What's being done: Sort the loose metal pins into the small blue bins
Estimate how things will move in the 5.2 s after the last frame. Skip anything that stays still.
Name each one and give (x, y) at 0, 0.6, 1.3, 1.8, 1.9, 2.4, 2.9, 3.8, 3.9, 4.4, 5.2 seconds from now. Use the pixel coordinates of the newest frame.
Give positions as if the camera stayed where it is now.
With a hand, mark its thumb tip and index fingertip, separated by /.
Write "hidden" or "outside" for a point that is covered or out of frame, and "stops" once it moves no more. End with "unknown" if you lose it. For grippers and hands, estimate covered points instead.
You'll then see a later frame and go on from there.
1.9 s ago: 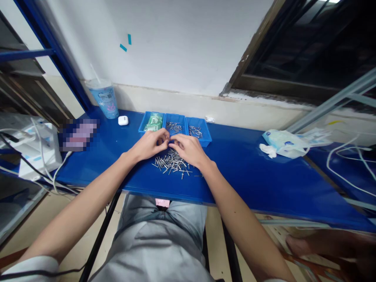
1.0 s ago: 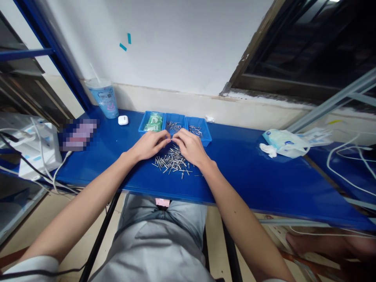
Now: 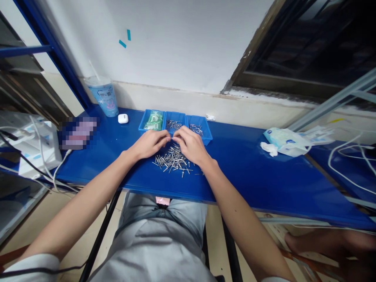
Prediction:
thin silver metal pin: (172, 138) (174, 134) (208, 119) hidden hidden hidden hidden hidden hidden hidden hidden
left hand: (170, 139)/(168, 144) (170, 135)/(169, 140) (168, 146)/(170, 146) (170, 148)/(171, 149) (170, 147)/(170, 149) (167, 134)/(167, 135) (171, 139)/(172, 138) (171, 139)/(172, 141) (171, 139)/(171, 142) stops
right hand: (174, 137)/(173, 140) (180, 132)/(178, 136) (205, 120)/(203, 120) (178, 134)/(176, 136) (178, 135)/(176, 136) (176, 138)/(174, 140) (175, 138)/(173, 142) (175, 138)/(172, 140) (175, 139)/(171, 139) (175, 139)/(173, 139) (175, 138)/(174, 141)

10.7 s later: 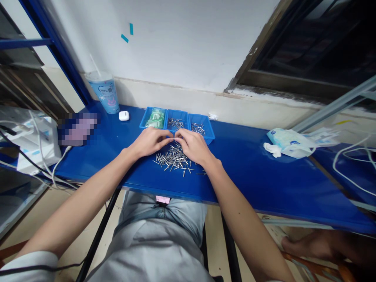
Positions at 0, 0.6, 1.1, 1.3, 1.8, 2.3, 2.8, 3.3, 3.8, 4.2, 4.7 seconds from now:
thin silver metal pin: (175, 138) (196, 123) hidden hidden hidden hidden hidden hidden hidden hidden hidden
left hand: (173, 140)/(172, 141) (170, 138)/(170, 139) (169, 144)/(171, 144) (169, 143)/(169, 145) (168, 132)/(169, 133) (171, 139)/(172, 139) (171, 138)/(172, 137) (172, 136)/(171, 137) (172, 136)/(171, 140) stops
right hand: (176, 138)/(175, 141) (200, 122)/(196, 126) (205, 122)/(201, 119) (188, 130)/(182, 131) (178, 135)/(176, 139) (173, 137)/(175, 143) (173, 139)/(171, 137) (175, 138)/(173, 138) (178, 134)/(176, 137) (182, 132)/(180, 135) (187, 127)/(184, 132)

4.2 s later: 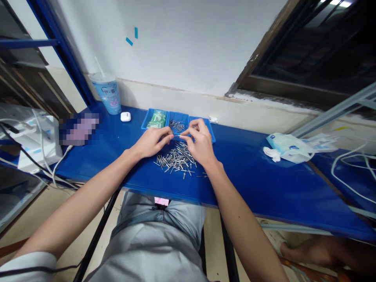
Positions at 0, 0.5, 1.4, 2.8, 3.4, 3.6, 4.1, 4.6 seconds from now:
thin silver metal pin: hidden hidden hidden (177, 138) (177, 135) (177, 134) (212, 117) (197, 127)
left hand: (173, 136)/(171, 142) (173, 135)/(170, 140) (170, 143)/(170, 143) (175, 141)/(174, 143) (174, 136)/(173, 137) (173, 135)/(173, 136) (174, 145)/(173, 147) (170, 149)/(171, 151)
right hand: (183, 134)/(181, 137) (189, 129)/(185, 134) (181, 137)/(178, 138) (179, 139)/(176, 141) (182, 134)/(180, 137) (184, 133)/(181, 135) (221, 121)/(215, 121) (199, 127)/(198, 128)

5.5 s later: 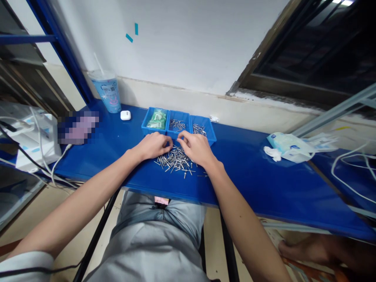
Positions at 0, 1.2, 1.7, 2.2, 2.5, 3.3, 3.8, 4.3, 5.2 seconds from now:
thin silver metal pin: hidden (175, 143) (177, 140) (177, 139) (174, 139) (178, 136) (178, 133) (179, 131) (180, 130)
left hand: (169, 147)/(170, 148) (172, 142)/(172, 142) (175, 141)/(175, 139) (176, 140)/(173, 139) (176, 139)/(174, 136) (177, 138)/(177, 141) (176, 134)/(175, 137) stops
right hand: (179, 140)/(178, 141) (177, 145)/(175, 147) (179, 140)/(176, 141) (178, 142)/(174, 144) (175, 142)/(172, 143) (179, 136)/(177, 140) (180, 135)/(177, 134) (187, 130)/(183, 133) (189, 129)/(186, 132)

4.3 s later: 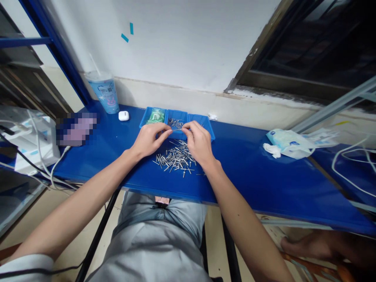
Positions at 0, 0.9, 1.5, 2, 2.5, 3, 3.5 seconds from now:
thin silver metal pin: (177, 130) (178, 129) (199, 119) hidden hidden hidden hidden
left hand: (172, 131)/(171, 134) (172, 132)/(171, 134) (168, 143)/(169, 143) (168, 143)/(167, 143) (169, 137)/(169, 137) (172, 142)/(173, 142) (172, 140)/(172, 138)
right hand: (184, 128)/(181, 132) (186, 128)/(184, 131) (200, 121)/(197, 120) (177, 141)/(175, 141) (178, 140)/(176, 141) (174, 139)/(175, 143) (175, 141)/(174, 142)

